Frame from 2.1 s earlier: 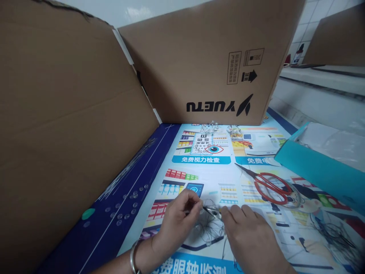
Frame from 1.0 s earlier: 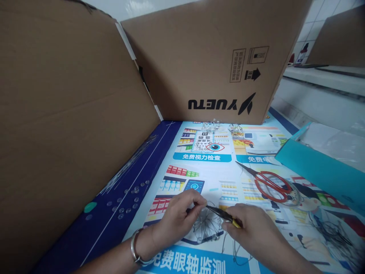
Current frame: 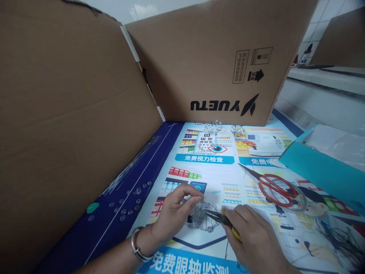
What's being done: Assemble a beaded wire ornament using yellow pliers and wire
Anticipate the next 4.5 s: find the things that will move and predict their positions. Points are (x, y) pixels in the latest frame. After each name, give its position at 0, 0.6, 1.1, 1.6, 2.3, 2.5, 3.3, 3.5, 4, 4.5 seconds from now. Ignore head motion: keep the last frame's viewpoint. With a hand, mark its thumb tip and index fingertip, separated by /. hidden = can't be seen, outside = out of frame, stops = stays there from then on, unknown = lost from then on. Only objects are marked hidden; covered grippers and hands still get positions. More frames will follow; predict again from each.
beaded wire ornament: (204, 216) (205, 216) (205, 224) (205, 226) (206, 228) (206, 228) (207, 224) (205, 219) (205, 220) (205, 225)
left hand: (166, 194)/(167, 195) (165, 197)/(166, 198) (166, 204)/(171, 203) (168, 205)/(173, 204) (169, 208)/(173, 206) (169, 209)/(173, 208) (169, 201)/(170, 201) (166, 193)/(163, 193) (168, 195)/(164, 195) (170, 203)/(169, 202)
right hand: (198, 223)/(191, 211) (200, 223)/(192, 212) (200, 221)/(194, 210) (198, 222)/(192, 211) (196, 227)/(196, 228) (196, 228)/(198, 233) (200, 223)/(195, 214) (200, 220)/(195, 211) stops

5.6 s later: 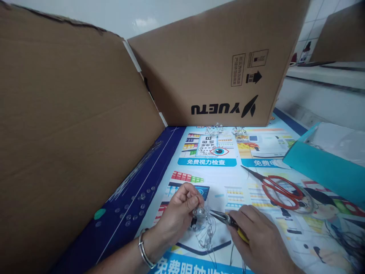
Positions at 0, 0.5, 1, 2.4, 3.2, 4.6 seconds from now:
yellow-handled pliers: (231, 221) (229, 223) (231, 220) (211, 191) (214, 190) (216, 189)
beaded wire ornament: (204, 225) (201, 227) (202, 221) (189, 205) (189, 202) (188, 201)
left hand: (167, 194)/(163, 194) (164, 192)/(161, 194) (165, 191)/(161, 192) (159, 188)/(158, 186) (153, 193)/(157, 196) (150, 186)/(155, 185)
right hand: (204, 224)/(196, 215) (204, 227)/(196, 217) (202, 224)/(197, 215) (183, 204)/(183, 204) (185, 203)/(185, 200) (185, 202)/(187, 199)

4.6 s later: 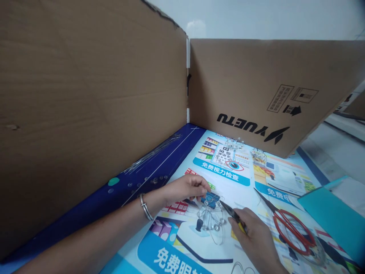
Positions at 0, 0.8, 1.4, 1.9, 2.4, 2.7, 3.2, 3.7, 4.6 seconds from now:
yellow-handled pliers: (236, 217) (233, 217) (232, 216) (232, 216) (232, 216) (232, 216) (246, 228) (242, 227) (237, 223)
beaded wire ornament: (212, 218) (210, 217) (209, 216) (209, 216) (208, 216) (209, 216) (220, 228) (218, 228) (215, 227)
left hand: (177, 189)/(178, 190) (177, 191)/(180, 191) (175, 187)/(178, 189) (174, 184)/(176, 186) (176, 183)/(175, 184) (176, 183)/(175, 184) (179, 193)/(180, 195) (181, 198)/(185, 197) (182, 196)/(186, 195)

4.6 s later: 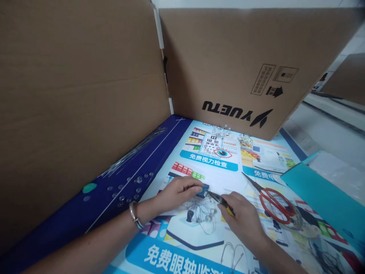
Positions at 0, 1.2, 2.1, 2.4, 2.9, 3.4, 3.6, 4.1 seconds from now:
yellow-handled pliers: (223, 202) (233, 202) (233, 201) (233, 201) (230, 201) stops
beaded wire ornament: (202, 210) (210, 205) (210, 204) (209, 204) (206, 204) stops
left hand: (168, 186)/(173, 185) (164, 184)/(166, 186) (167, 189)/(171, 187) (168, 187)/(170, 188) (166, 181)/(168, 182) (167, 182)/(165, 177) (167, 182)/(166, 178) (167, 184)/(166, 181)
right hand: (190, 202)/(188, 198) (200, 204)/(198, 198) (200, 205)/(198, 198) stops

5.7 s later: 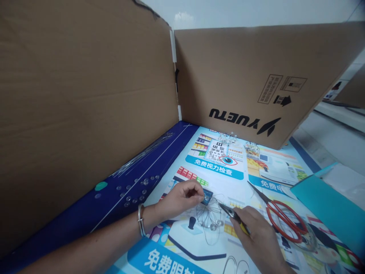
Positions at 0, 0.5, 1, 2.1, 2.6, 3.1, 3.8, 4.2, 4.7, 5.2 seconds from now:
left hand: (171, 196)/(170, 195) (171, 194)/(169, 194) (170, 194)/(169, 193) (170, 193)/(169, 192) (170, 193)/(170, 192) (170, 194)/(171, 193) (170, 188)/(169, 192) stops

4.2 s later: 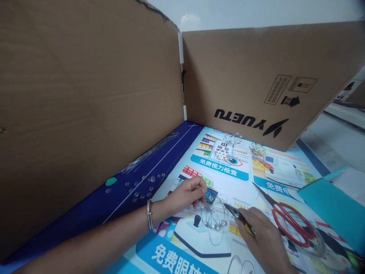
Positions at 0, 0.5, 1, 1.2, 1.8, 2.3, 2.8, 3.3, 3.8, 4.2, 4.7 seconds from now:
yellow-handled pliers: (241, 218) (241, 217) (241, 218) (242, 219) (239, 214) (238, 210) (241, 213) (242, 214) (240, 217) (239, 221) (240, 222)
left hand: (175, 187)/(172, 191) (176, 187)/(172, 191) (175, 189)/(173, 191) (176, 193)/(175, 195) (176, 193)/(176, 194) (177, 193)/(178, 194) (177, 192)/(179, 193) (179, 193)/(181, 194) (178, 200)/(185, 196) stops
right hand: (209, 220)/(207, 210) (208, 219)/(207, 210) (208, 219)/(207, 210) (208, 220)/(207, 210) (206, 215)/(202, 206) (209, 210)/(204, 204) (209, 211)/(205, 204) (210, 213)/(206, 206) (210, 215)/(204, 207) stops

